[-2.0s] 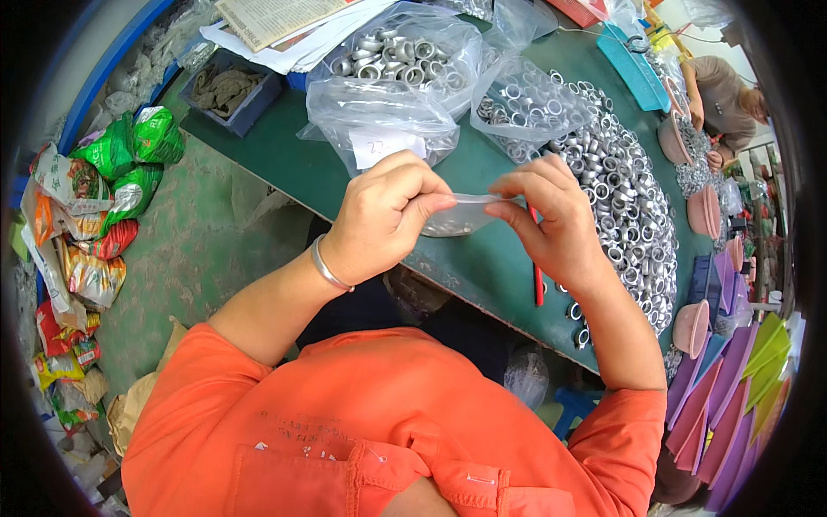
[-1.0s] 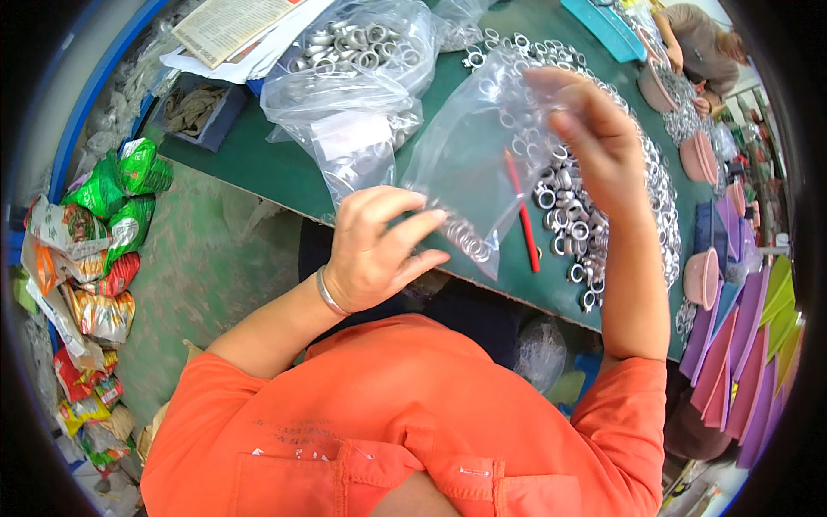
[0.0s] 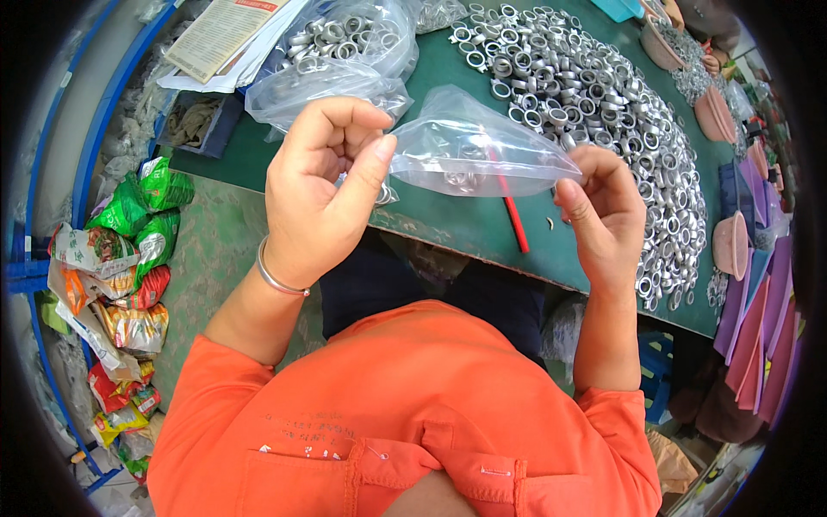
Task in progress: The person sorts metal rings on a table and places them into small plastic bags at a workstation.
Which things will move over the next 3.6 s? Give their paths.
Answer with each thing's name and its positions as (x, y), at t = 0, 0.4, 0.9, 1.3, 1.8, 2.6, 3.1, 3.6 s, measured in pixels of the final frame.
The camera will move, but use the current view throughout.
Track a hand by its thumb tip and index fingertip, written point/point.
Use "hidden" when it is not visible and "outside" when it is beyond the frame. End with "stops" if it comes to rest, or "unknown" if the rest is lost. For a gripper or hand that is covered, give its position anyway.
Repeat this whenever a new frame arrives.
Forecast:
larger clear plastic bag: (476, 149) (507, 100) (582, 92) (549, 84) stops
stack of metal rings: hidden hidden hidden hidden (446, 202) (454, 217) (459, 213) (461, 219)
left hand: (391, 141)/(380, 115) (446, 203)/(411, 159) (407, 195)/(410, 185) (428, 199)/(427, 180) (439, 206)/(441, 198) (448, 222)/(450, 211) (448, 219)/(449, 208) (448, 232)/(450, 221)
right hand: (551, 191)/(561, 174) (598, 110)/(585, 109) (638, 159)/(619, 109) (464, 184)/(464, 169) (473, 199)/(476, 185) (471, 210)/(469, 199) (463, 221)/(460, 211) (463, 224)/(461, 209)

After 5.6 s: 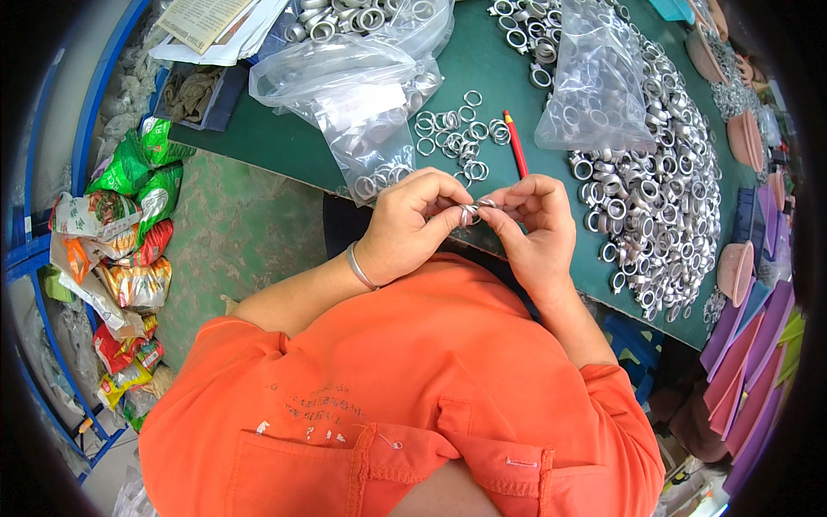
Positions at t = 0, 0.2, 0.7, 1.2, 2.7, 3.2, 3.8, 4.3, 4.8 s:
stack of metal rings: (468, 215) (468, 216) (468, 223) (460, 213) (448, 220) (453, 215) (448, 200) (453, 205) (433, 191)
left hand: (460, 213)/(466, 205) (462, 213)/(470, 205) (462, 219)/(469, 211) (460, 209)/(461, 202) (440, 221)/(447, 210) (445, 214)/(449, 203) (440, 192)/(452, 193) (449, 200)/(454, 194) (431, 190)/(433, 179)
right hand: (485, 208)/(510, 186) (485, 212)/(509, 189) (487, 217)/(506, 190) (490, 217)/(494, 204) (478, 220)/(478, 209) (481, 182)/(489, 178) (494, 190)/(480, 179) (480, 205)/(473, 195) (498, 172)/(498, 161)

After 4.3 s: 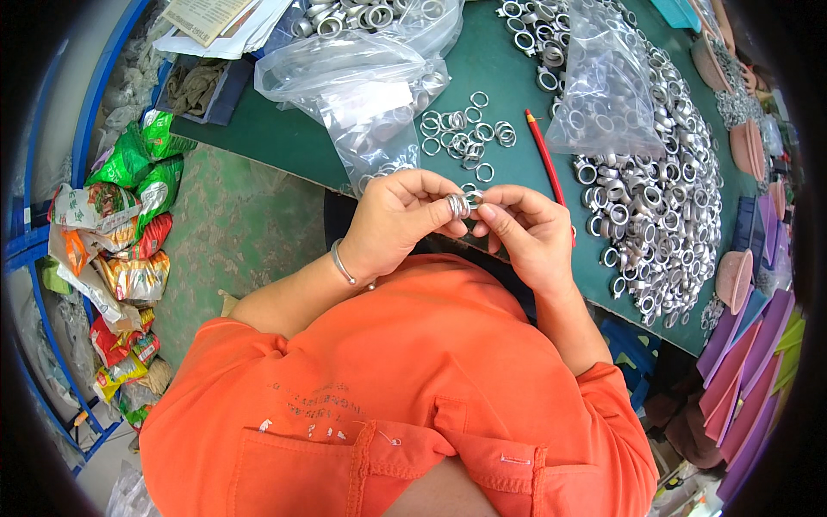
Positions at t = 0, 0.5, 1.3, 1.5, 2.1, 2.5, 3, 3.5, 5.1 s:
stack of metal rings: (457, 206) (438, 191) (467, 219) (467, 222) (436, 200) (448, 210) (460, 225) (444, 200) (445, 205)
silver metal ring: (470, 193) (470, 193) (470, 193) (470, 193) (470, 193) (468, 200) (478, 206) (528, 203) hidden
left hand: (453, 201)/(459, 195) (435, 190)/(438, 179) (457, 217)/(465, 204) (459, 221)/(466, 208) (432, 202)/(437, 187) (439, 211)/(446, 197) (450, 221)/(459, 210) (436, 200)/(441, 188) (434, 204)/(441, 191)
right hand: (484, 207)/(478, 197) (503, 174)/(503, 163) (495, 203)/(491, 193) (493, 205)/(490, 195) (498, 194)/(494, 181) (474, 204)/(474, 191) (482, 206)/(481, 195) (544, 201)/(544, 195) (538, 185)/(537, 183)

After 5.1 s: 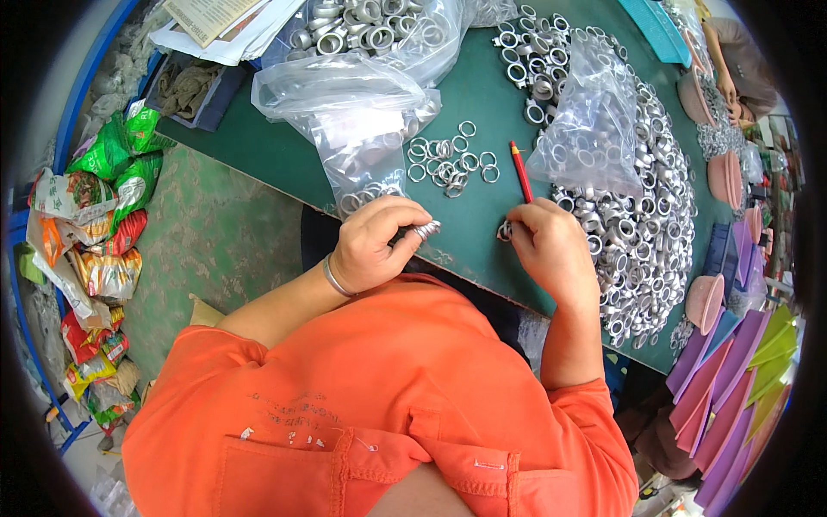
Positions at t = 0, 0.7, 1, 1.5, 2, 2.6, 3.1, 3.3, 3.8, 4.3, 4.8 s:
silver metal ring: (490, 173) (493, 196) (501, 210) (500, 221) (516, 223) (507, 229) (512, 233) (509, 240) (502, 228) hidden hidden
silver metal ring: (487, 160) (487, 160) (487, 160) (487, 160) (487, 160) (487, 160) (487, 160) (487, 160) (487, 160) (488, 166) (503, 200)
right hand: (518, 215)/(516, 213) (489, 196)/(493, 191) (497, 212)/(502, 202) (496, 221)/(502, 211) (511, 216)/(513, 211) (499, 225)/(504, 217) (504, 229)/(505, 220) (507, 233)/(508, 223) (501, 221)/(499, 213) (503, 169)/(490, 150) (496, 195)/(492, 184)

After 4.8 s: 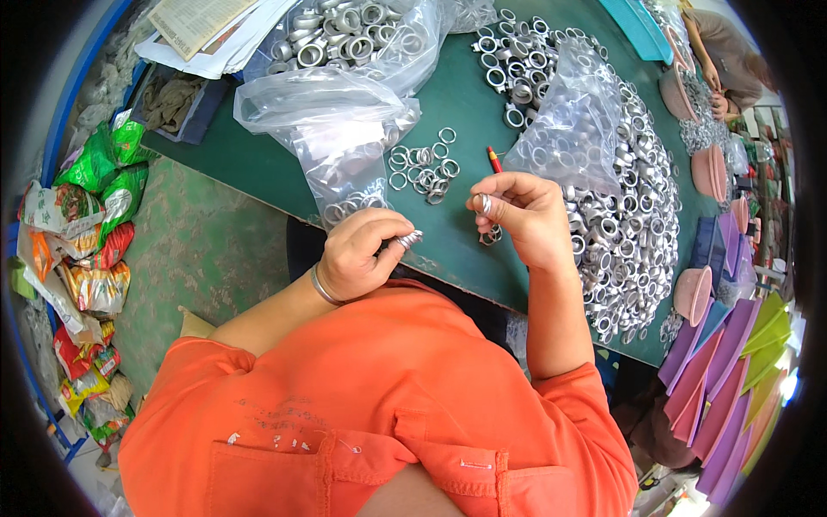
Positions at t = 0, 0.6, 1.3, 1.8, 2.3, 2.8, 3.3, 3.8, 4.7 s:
silver metal ring: hidden (449, 167) (472, 193) (479, 198) (477, 203) hidden hidden hidden hidden
left hand: (398, 236)/(405, 226) (398, 236)/(406, 226) (399, 237)/(405, 228) (398, 236)/(405, 227) (402, 236)/(407, 224) (404, 234)/(410, 219) (403, 235)/(412, 222) (418, 237)/(425, 216) (417, 234)/(423, 220)
right hand: (477, 200)/(472, 189) (469, 174)/(460, 164) (470, 187)/(460, 179) (474, 193)/(468, 187) (475, 204)/(476, 195) (446, 199)/(445, 186) (446, 211)/(444, 204) (444, 222)/(442, 211) (458, 219)/(457, 202)

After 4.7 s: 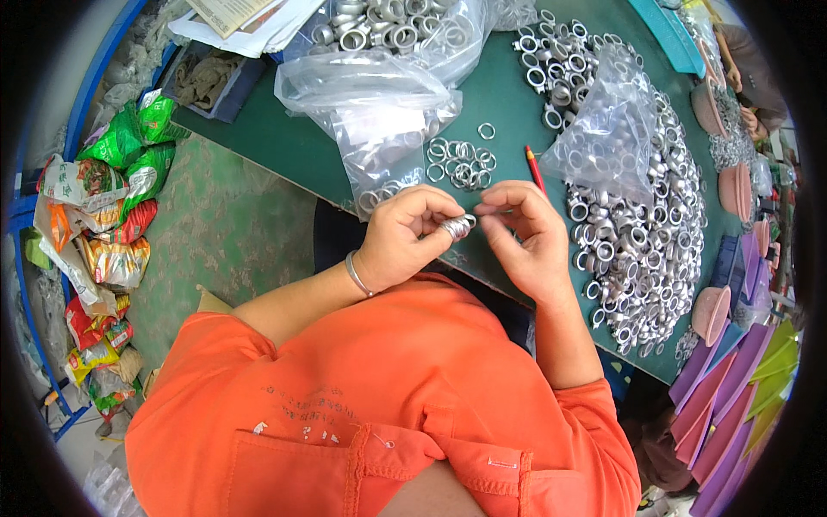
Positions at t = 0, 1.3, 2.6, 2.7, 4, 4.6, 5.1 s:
silver metal ring: (486, 131) (486, 131) (498, 138) (501, 141) hidden hidden hidden
left hand: (450, 227)/(458, 213) (451, 221)/(445, 220) (473, 181)/(481, 164) (476, 177)/(484, 163) (477, 194)/(480, 183) (469, 171)/(476, 164) (483, 195)/(489, 184)
right hand: (493, 215)/(494, 198) (701, 170)/(691, 160) (501, 142)/(497, 127) (503, 147)/(501, 133) (503, 203)/(508, 196) (518, 209)/(525, 207) (521, 219)/(529, 213)

